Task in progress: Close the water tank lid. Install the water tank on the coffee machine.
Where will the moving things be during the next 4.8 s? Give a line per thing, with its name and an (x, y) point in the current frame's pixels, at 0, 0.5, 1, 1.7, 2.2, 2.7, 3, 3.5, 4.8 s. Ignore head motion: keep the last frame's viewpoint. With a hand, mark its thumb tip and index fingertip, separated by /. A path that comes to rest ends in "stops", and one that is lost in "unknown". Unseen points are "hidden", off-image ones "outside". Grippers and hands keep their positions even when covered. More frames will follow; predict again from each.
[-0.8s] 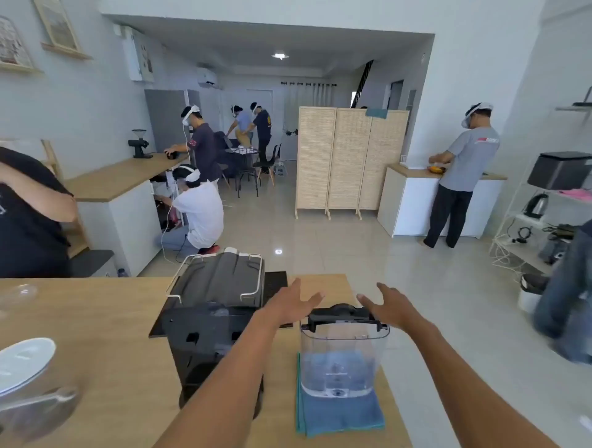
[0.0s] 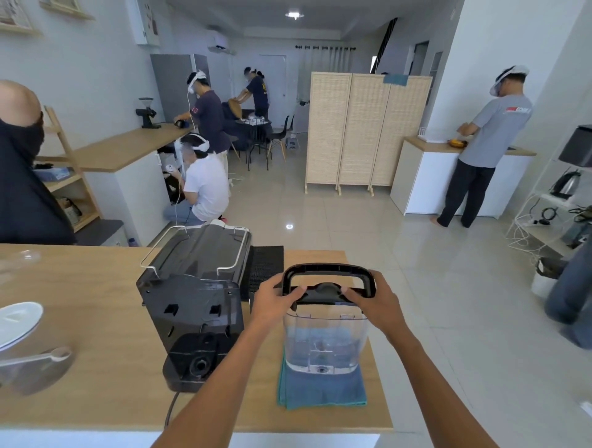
clear water tank with black lid: (325, 331) (328, 331) (328, 331) (325, 332) (317, 330) (253, 324) (203, 326) (164, 324) (171, 329)
left hand: (304, 289)/(298, 280) (306, 278)/(291, 269) (304, 281)/(294, 266) (314, 330)/(293, 277) (303, 328)/(277, 277) (232, 324)/(202, 264) (185, 320)/(148, 260) (151, 318)/(118, 265) (151, 324)/(127, 281)
right hand: (343, 288)/(359, 273) (362, 271)/(361, 267) (358, 286)/(374, 268) (344, 331)/(364, 281) (338, 336)/(356, 281) (277, 330)/(303, 262) (225, 326)/(265, 260) (189, 323)/(226, 265) (194, 324)/(235, 279)

